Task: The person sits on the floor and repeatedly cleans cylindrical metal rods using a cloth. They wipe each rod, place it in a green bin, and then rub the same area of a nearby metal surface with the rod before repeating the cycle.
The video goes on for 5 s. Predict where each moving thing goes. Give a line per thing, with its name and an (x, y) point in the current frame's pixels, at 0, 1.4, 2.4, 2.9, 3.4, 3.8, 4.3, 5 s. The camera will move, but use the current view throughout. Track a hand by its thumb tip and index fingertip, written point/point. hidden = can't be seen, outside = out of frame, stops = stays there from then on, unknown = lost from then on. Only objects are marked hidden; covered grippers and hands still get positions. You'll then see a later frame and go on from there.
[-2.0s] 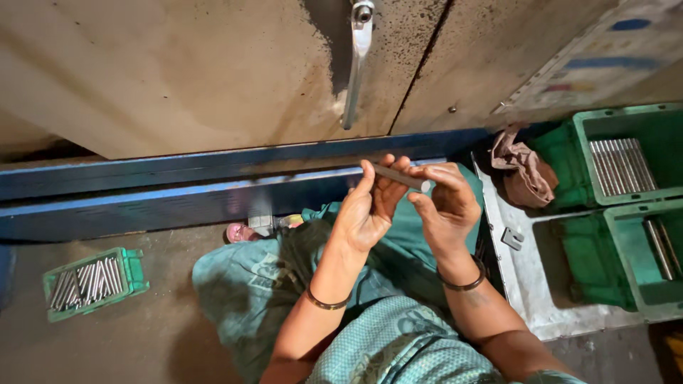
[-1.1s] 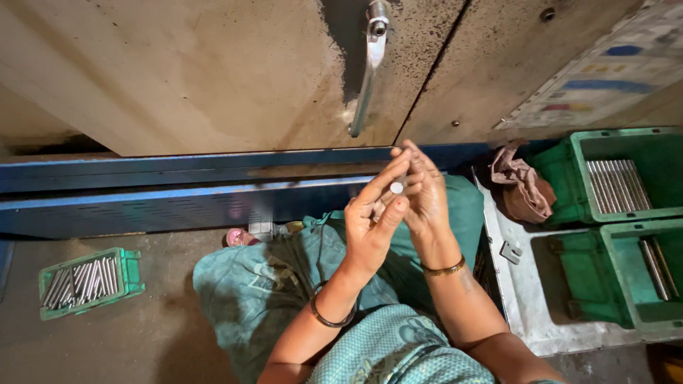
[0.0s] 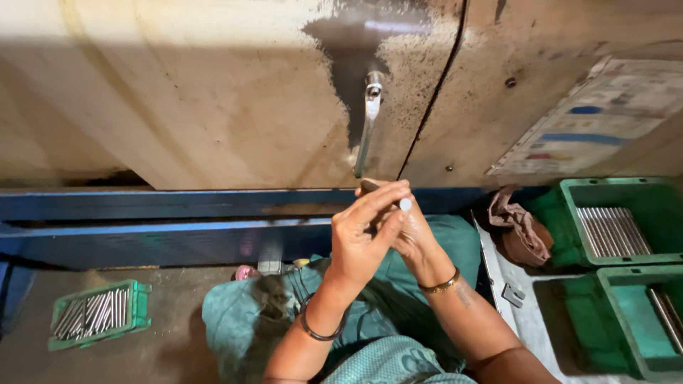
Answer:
plain steel rod: (388, 195) outside outside outside (424, 26) (412, 75) (411, 84) (414, 67)
left hand: (403, 210)/(401, 187) outside outside outside (409, 5)/outside (397, 62)/(405, 21) (382, 95)/(396, 57) (380, 96)/(394, 60)
right hand: (386, 186)/(369, 180) outside outside outside outside (403, 44)/(419, 11) (396, 66)/(414, 25) (395, 32)/outside

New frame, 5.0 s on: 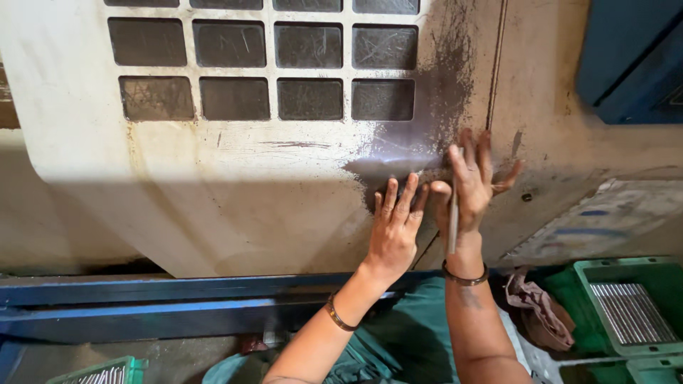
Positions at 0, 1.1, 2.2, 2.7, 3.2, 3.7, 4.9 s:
plain steel rod: (454, 210) (463, 197) (465, 201) (537, 210) (484, 106) (395, 71) (516, 125)
left hand: (411, 216)/(427, 188) (419, 217)/(432, 189) (419, 217)/(431, 192) (401, 193)/(389, 189) (359, 78)/(333, 47) (356, 82)/(304, 27) (363, 100)/(342, 83)
right hand: (435, 180)/(453, 143) (453, 179)/(476, 145) (457, 180)/(477, 147) (539, 198)/(517, 136) (443, 79)/(451, 82) (346, 67)/(360, 55) (479, 99)/(488, 99)

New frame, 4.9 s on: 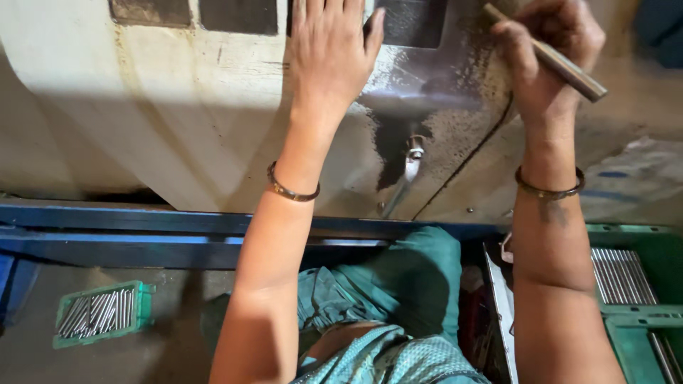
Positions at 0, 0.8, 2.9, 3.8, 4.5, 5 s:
plain steel rod: (546, 53) (533, 94) (575, 98) (590, 51) (474, 95) (456, 123)
sliding machine door with grid window and handle: (280, 80) (278, 75) (274, 78) (270, 76) (272, 75) (262, 77)
left hand: (380, 16)/outside (404, 165)/(438, 133) (452, 13)/outside (448, 24)/outside (433, 71)/(427, 23) (407, 146)/(418, 107)
right hand: (510, 20)/(520, 21) (506, 64)/(534, 32) (560, 71)/(580, 38) (586, 34)/(525, 31) (433, 78)/(453, 58) (421, 107)/(436, 88)

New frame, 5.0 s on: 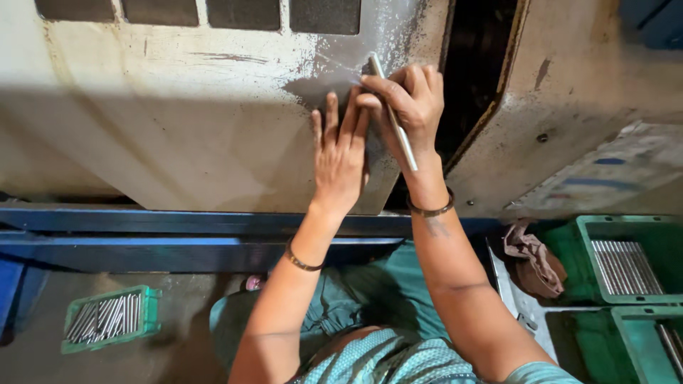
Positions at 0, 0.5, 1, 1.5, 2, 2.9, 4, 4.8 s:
plain steel rod: (394, 113) (434, 204) (363, 224) (356, 100) (297, 63) (305, 51) (283, 32) (288, 31)
steel rod with machined end: hidden hidden hidden (282, 29) (291, 32) (313, 33) (289, 44) (291, 49)
sliding machine door with grid window and handle: (208, 75) (209, 80) (130, 91) (79, 83) (86, 89) (78, 86) (83, 89) (88, 89)
left hand: (361, 142)/(364, 99) (312, 143)/(326, 104) (229, 139)/(232, 96) (180, 138)/(175, 101) (176, 143)/(173, 109) (176, 142)/(175, 109) (178, 139)/(175, 104) (176, 144)/(175, 111)
right hand: (355, 97)/(369, 76) (406, 199)/(397, 201) (357, 218)/(346, 224) (361, 70)/(340, 60) (295, 20)/(285, 11) (341, 9)/(314, 25) (270, 16)/(308, 17) (275, 29)/(312, 28)

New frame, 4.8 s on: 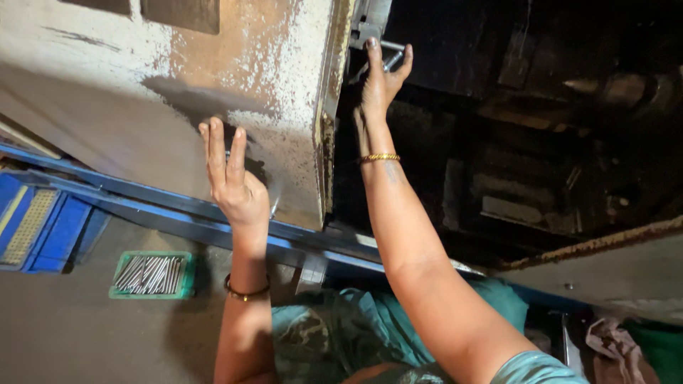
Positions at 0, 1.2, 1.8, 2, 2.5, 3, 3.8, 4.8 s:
plain steel rod: (388, 45) (385, 75) (385, 75) (385, 75) hidden hidden hidden hidden
steel rod with machined end: (386, 66) (596, 163) outside outside outside outside hidden outside
sliding machine door with grid window and handle: (155, 80) (145, 98) (215, 127) (226, 122) (280, 151) (357, 204) (328, 178) (328, 178)
left hand: (234, 161)/(241, 129) (231, 158)/(234, 119) (221, 162)/(226, 122) (242, 173)/(248, 132) (335, 200)/(357, 162) (467, 235)/(518, 220) (469, 302)/(484, 273) outside
right hand: (372, 37)/(413, 39) (550, 90)/(532, 92) outside outside outside outside/(589, 358) unknown

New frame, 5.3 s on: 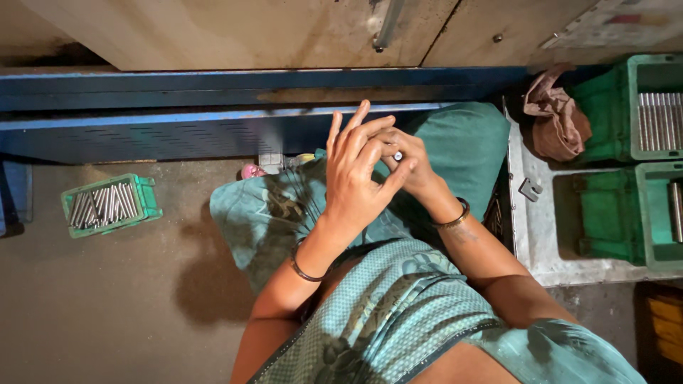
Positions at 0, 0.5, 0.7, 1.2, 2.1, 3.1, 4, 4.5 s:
steel rod with machined end: (397, 156) (398, 153) (397, 152) (434, 128) (572, 181) (558, 148) (429, 147) (423, 149)
small flat slotted metal gauge: (530, 189) (530, 189) (530, 189) (530, 189) (524, 190) hidden (404, 136) (412, 138)
left hand: (413, 163)/(394, 143) (399, 150)/(392, 151) (396, 150)/(392, 152) (422, 151)/(435, 123) (510, 201)/(520, 191) (523, 211)/(523, 202) (397, 110)/(405, 131) (407, 112)/(415, 135)
right hand: (375, 150)/(378, 147) (378, 152)/(371, 144) (379, 152)/(370, 143) (423, 137)/(423, 125) (558, 182)/(555, 180) (558, 155)/(547, 147) (426, 149)/(421, 146) (423, 152)/(423, 156)

